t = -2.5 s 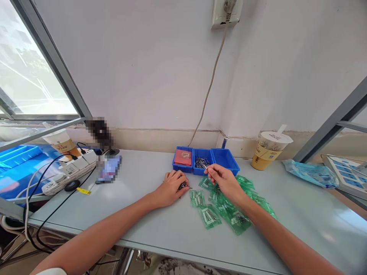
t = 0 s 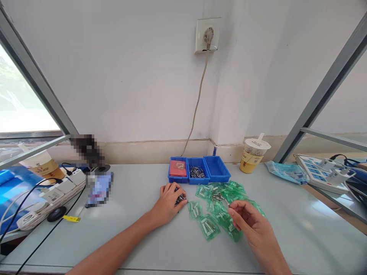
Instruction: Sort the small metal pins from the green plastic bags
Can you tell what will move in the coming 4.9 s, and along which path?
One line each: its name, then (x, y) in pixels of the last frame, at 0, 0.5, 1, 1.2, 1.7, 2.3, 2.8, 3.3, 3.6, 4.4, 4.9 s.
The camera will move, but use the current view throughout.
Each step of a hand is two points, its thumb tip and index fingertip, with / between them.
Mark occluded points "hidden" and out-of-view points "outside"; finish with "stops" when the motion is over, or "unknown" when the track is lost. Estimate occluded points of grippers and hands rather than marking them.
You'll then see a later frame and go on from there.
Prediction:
small metal pin: (228, 204) (251, 206) (249, 216) (225, 201) (206, 171) hidden hidden hidden hidden hidden hidden
small metal pin: hidden hidden hidden hidden hidden hidden hidden hidden (217, 198) (236, 218) (246, 222)
right hand: (231, 207)/(231, 209) (255, 208)/(248, 204) (252, 221)/(248, 217) (228, 207)/(228, 207) (211, 170)/(210, 176) (260, 211)/(254, 211) (251, 214)/(243, 211) (226, 202)/(219, 197) (225, 200)/(224, 205) (242, 216)/(242, 220) (253, 222)/(246, 222)

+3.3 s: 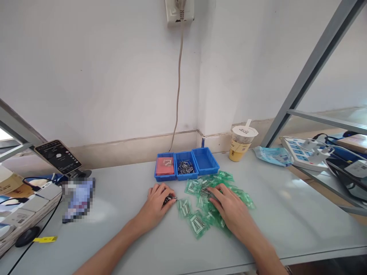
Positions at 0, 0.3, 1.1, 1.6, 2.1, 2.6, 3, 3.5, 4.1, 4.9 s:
small metal pin: hidden (206, 193) (224, 214) (235, 218) (219, 210) (202, 217) (187, 209) (194, 212) (216, 209) (201, 190)
right hand: (215, 196)/(208, 191) (214, 195)/(213, 199) (229, 213)/(231, 215) (241, 217)/(234, 216) (226, 215)/(221, 209) (206, 219)/(205, 218) (190, 212)/(190, 216) (200, 216)/(197, 214) (222, 215)/(218, 208) (206, 194)/(202, 199)

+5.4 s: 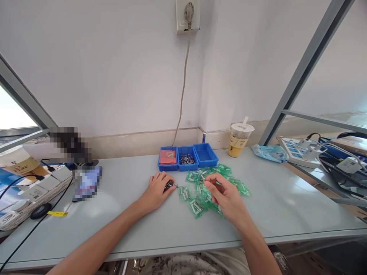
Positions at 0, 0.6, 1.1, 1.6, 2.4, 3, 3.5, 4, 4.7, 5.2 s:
small metal pin: (204, 180) (205, 178) (194, 151) hidden hidden hidden hidden hidden hidden hidden
small metal pin: hidden hidden hidden hidden hidden hidden hidden hidden (210, 179) (217, 175)
right hand: (206, 181)/(207, 186) (208, 174)/(209, 183) (197, 150)/(200, 157) (210, 185)/(212, 187) (217, 187)/(211, 187) (219, 199)/(212, 195) (252, 211)/(248, 204) (222, 188)/(217, 185) (215, 183)/(217, 189) (222, 180)/(217, 176)

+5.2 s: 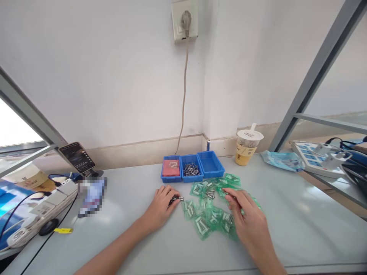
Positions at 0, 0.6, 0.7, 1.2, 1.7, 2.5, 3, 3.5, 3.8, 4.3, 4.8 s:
small metal pin: (224, 192) (225, 209) (228, 212) (225, 212) (216, 204) (214, 198) (210, 199) (199, 172) hidden hidden hidden
right hand: (230, 198)/(224, 192) (229, 214)/(228, 213) (230, 214)/(227, 213) (225, 216)/(227, 216) (219, 209)/(216, 209) (216, 198)/(217, 199) (216, 200)/(212, 202) (199, 171)/(203, 178) (206, 185)/(211, 187) (210, 198)/(209, 200) (216, 195)/(217, 201)

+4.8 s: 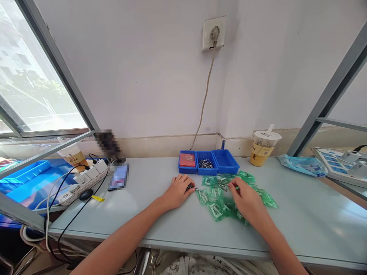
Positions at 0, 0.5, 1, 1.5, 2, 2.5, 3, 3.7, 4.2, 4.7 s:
small metal pin: (229, 186) (256, 187) (247, 187) (233, 182) (233, 176) (226, 185) (232, 186) (227, 188) (230, 180) (224, 185)
right hand: (230, 185)/(232, 191) (247, 185)/(255, 199) (248, 183)/(244, 187) (234, 183)/(233, 181) (234, 175)/(232, 176) (228, 183)/(229, 186) (236, 186)/(230, 187) (229, 190)/(230, 190) (234, 181)/(228, 184) (228, 188)/(226, 190)

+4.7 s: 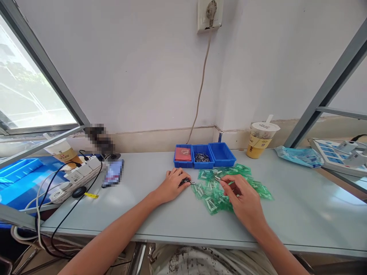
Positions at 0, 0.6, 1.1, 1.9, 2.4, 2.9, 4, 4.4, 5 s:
small metal pin: (219, 179) (224, 176) (220, 179) (211, 157) hidden hidden hidden hidden hidden
right hand: (224, 182)/(221, 183) (227, 177)/(221, 180) (223, 178)/(227, 182) (212, 156)/(212, 159) (219, 176)/(223, 178) (222, 178)/(221, 181) (218, 176)/(218, 178) (218, 176)/(220, 179) (216, 171)/(218, 174)

